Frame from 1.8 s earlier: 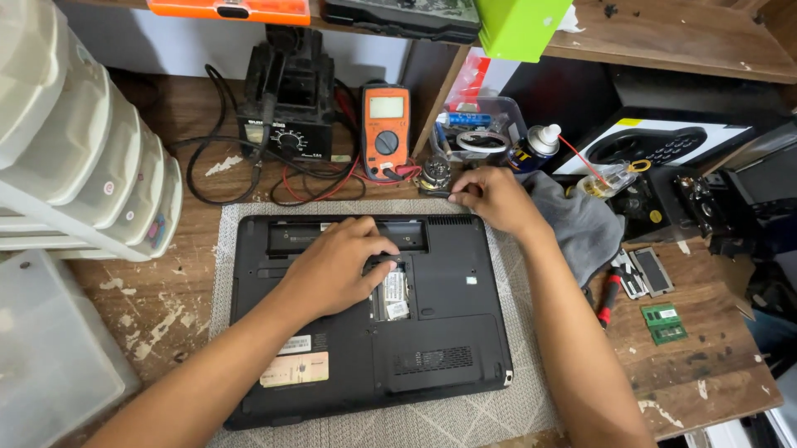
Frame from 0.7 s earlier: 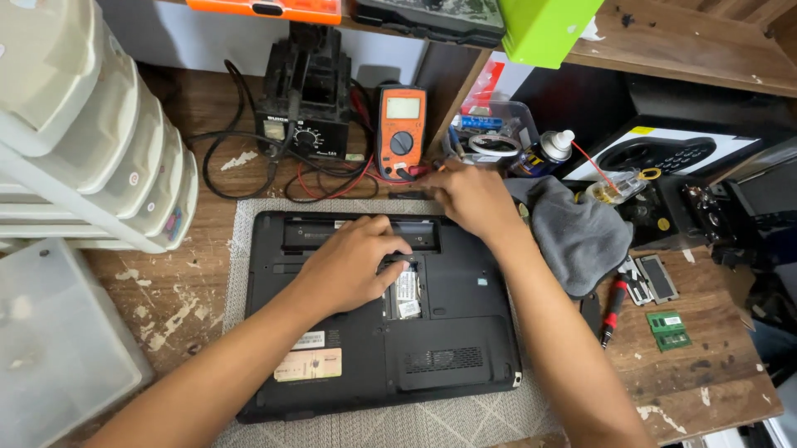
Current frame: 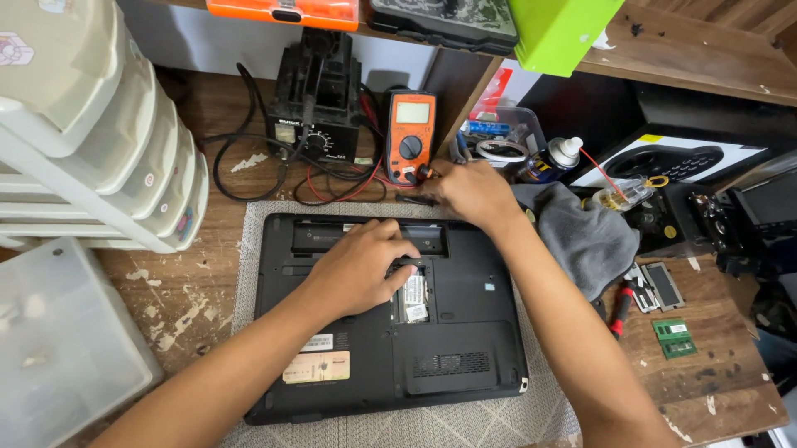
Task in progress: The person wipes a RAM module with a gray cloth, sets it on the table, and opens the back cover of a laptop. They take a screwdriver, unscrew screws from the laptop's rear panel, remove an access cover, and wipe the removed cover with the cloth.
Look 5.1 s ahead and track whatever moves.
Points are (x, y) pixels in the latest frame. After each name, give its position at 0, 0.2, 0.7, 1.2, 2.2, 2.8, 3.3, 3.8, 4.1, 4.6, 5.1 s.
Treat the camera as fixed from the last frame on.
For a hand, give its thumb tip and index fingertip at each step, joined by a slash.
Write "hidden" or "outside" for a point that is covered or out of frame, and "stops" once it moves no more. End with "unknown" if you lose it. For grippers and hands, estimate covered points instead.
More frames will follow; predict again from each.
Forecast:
translucent plastic screw organizer box with hinged lid: (62, 346) (62, 346) (62, 346) (62, 346) (62, 346) (62, 346) (62, 346) (62, 346) (61, 344) (38, 375) (59, 367)
left hand: (407, 270)/(410, 263) (407, 270)/(410, 262) (408, 269)/(410, 261) (435, 279)/(437, 270) (422, 290)/(428, 292) (418, 293)/(420, 296) (396, 322)/(394, 321) outside/(112, 447) outside outside outside
right hand: (445, 196)/(432, 199) (443, 198)/(425, 201) (444, 197)/(440, 199) (449, 274)/(447, 269) (457, 290)/(460, 291) (483, 278)/(481, 276) (405, 330)/(410, 328) (209, 416)/(200, 411) (168, 408)/(163, 404) (47, 420)/(20, 428) (140, 398)/(112, 383)

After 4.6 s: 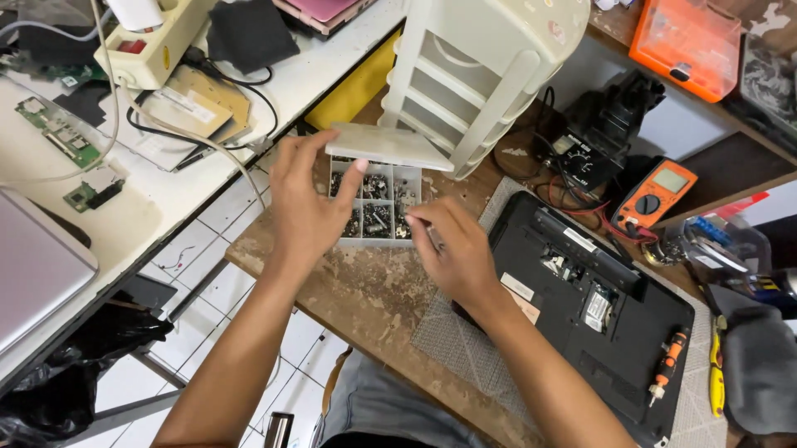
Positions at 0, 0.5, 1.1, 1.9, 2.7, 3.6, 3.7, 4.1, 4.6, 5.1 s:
orange and black precision screwdriver: (667, 365) (667, 365) (667, 365) (667, 365) (671, 361) (705, 338) (711, 341) (692, 340) (655, 341) (667, 332)
translucent plastic screw organizer box with hinged lid: (375, 199) (378, 203) (360, 202) (354, 196) (348, 208) stops
left hand: (362, 164)/(338, 134) (352, 211)/(336, 181) (303, 81)/(308, 92) (410, 191)/(419, 177) (585, 417)/(647, 361) (614, 388)/(637, 333) (615, 353)/(642, 315) (585, 308)/(642, 300) (597, 296)/(634, 298) (605, 295)/(638, 300)
right hand: (410, 219)/(403, 214) (428, 244)/(423, 225) (431, 249)/(419, 250) (431, 254)/(423, 249) (653, 357)/(679, 362) (714, 325)/(707, 336) (722, 330)/(712, 338) (695, 341)/(690, 334) (643, 342)/(666, 323) (667, 335)/(676, 314)

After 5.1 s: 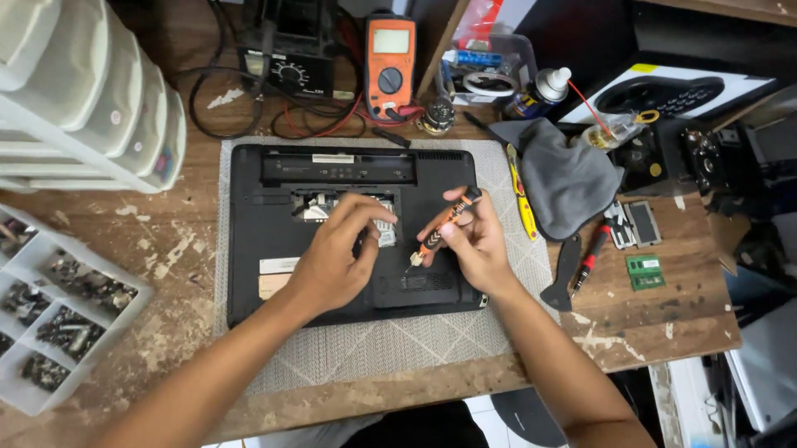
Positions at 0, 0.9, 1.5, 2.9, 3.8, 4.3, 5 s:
orange and black precision screwdriver: (445, 224) (424, 224) (385, 232) (375, 241) (369, 249) (371, 253) (369, 256)
left hand: (368, 230)/(396, 218) (357, 223)/(372, 221) (348, 221)/(365, 220) (354, 228)/(373, 229) (359, 221)/(366, 218) (354, 221)/(365, 217) (344, 237)/(360, 243)
right hand: (447, 226)/(449, 197) (430, 219)/(434, 192) (377, 228)/(403, 181) (375, 255)/(391, 208) (368, 259)/(381, 208) (375, 258)/(378, 219) (358, 270)/(381, 226)

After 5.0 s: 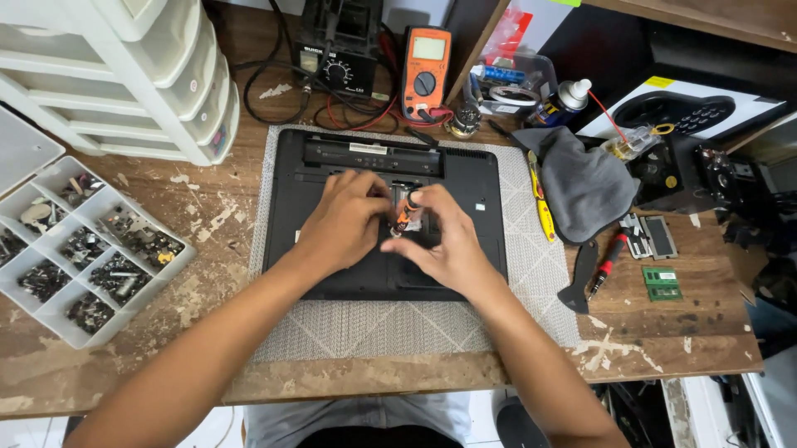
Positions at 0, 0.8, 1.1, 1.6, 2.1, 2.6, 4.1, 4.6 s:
left hand: (374, 216)/(388, 222) (379, 221)/(394, 226) (380, 221)/(394, 226) (379, 221)/(390, 226) (380, 221)/(391, 226) (382, 220)/(391, 226) (381, 221)/(392, 228) (403, 222)/(410, 185)
right hand: (388, 241)/(414, 197) (401, 231)/(409, 190) (392, 228)/(411, 193) (399, 223)/(420, 183) stops

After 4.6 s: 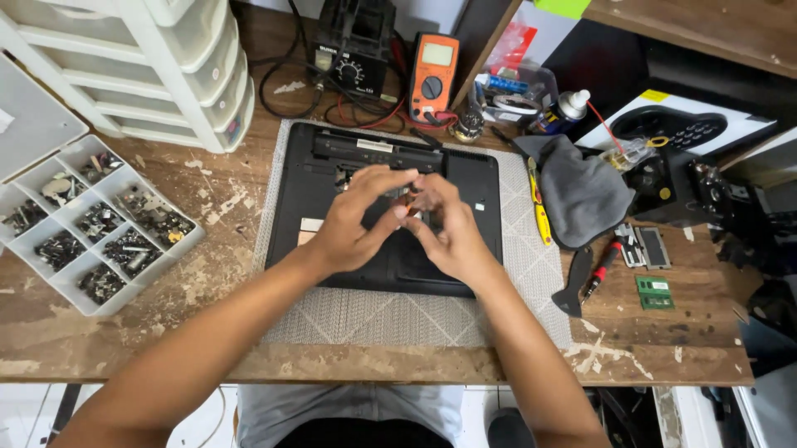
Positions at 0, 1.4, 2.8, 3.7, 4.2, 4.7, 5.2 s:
left hand: (404, 210)/(413, 176) (433, 214)/(434, 198) (420, 204)/(427, 196) (431, 218)/(427, 207) (425, 211)/(428, 200) (423, 212)/(426, 197) (432, 218)/(432, 213)
right hand: (401, 220)/(415, 182) (404, 220)/(409, 223) (405, 217)/(404, 218) (396, 231)/(405, 207) (411, 218)/(400, 218) (410, 212)/(393, 209) (401, 216)/(410, 220)

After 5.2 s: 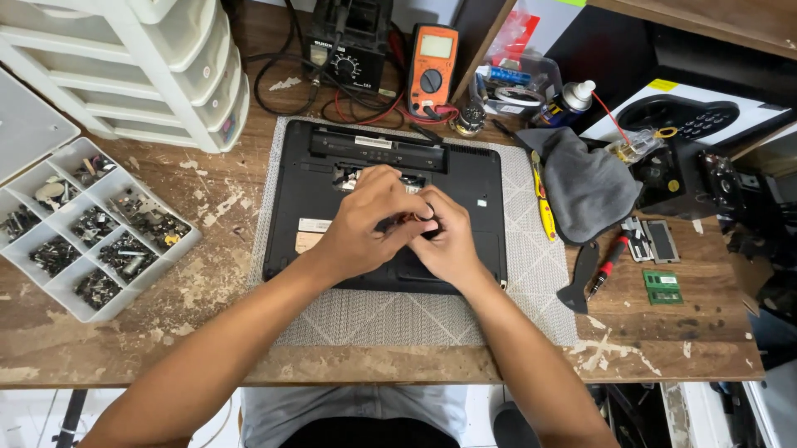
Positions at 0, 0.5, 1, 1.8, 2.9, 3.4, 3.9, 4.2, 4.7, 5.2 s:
orange and black precision screwdriver: (413, 218) (409, 203) (407, 194) (411, 185) (404, 179) (399, 176) (387, 172) (384, 171) (388, 172) (393, 172)
small flat black tool: (423, 131) (423, 131) (423, 131) (423, 116) (434, 156) (430, 182) (412, 199) (412, 194) stops
left hand: (430, 219)/(430, 214) (417, 214)/(422, 194) (418, 210)/(421, 179) (404, 192)/(422, 172) (398, 189)/(408, 164) (396, 187)/(397, 156) (402, 187)/(384, 145) (397, 184)/(379, 143) (400, 184)/(389, 146) (396, 182)/(397, 152)
right hand: (399, 217)/(408, 220) (378, 244)/(394, 220) (377, 239)/(400, 213) (422, 132)/(418, 126) (437, 147)/(427, 144) (426, 199)/(425, 151) (417, 212)/(413, 171) (421, 204)/(417, 167) (419, 213)/(413, 190) (422, 210)/(415, 189)

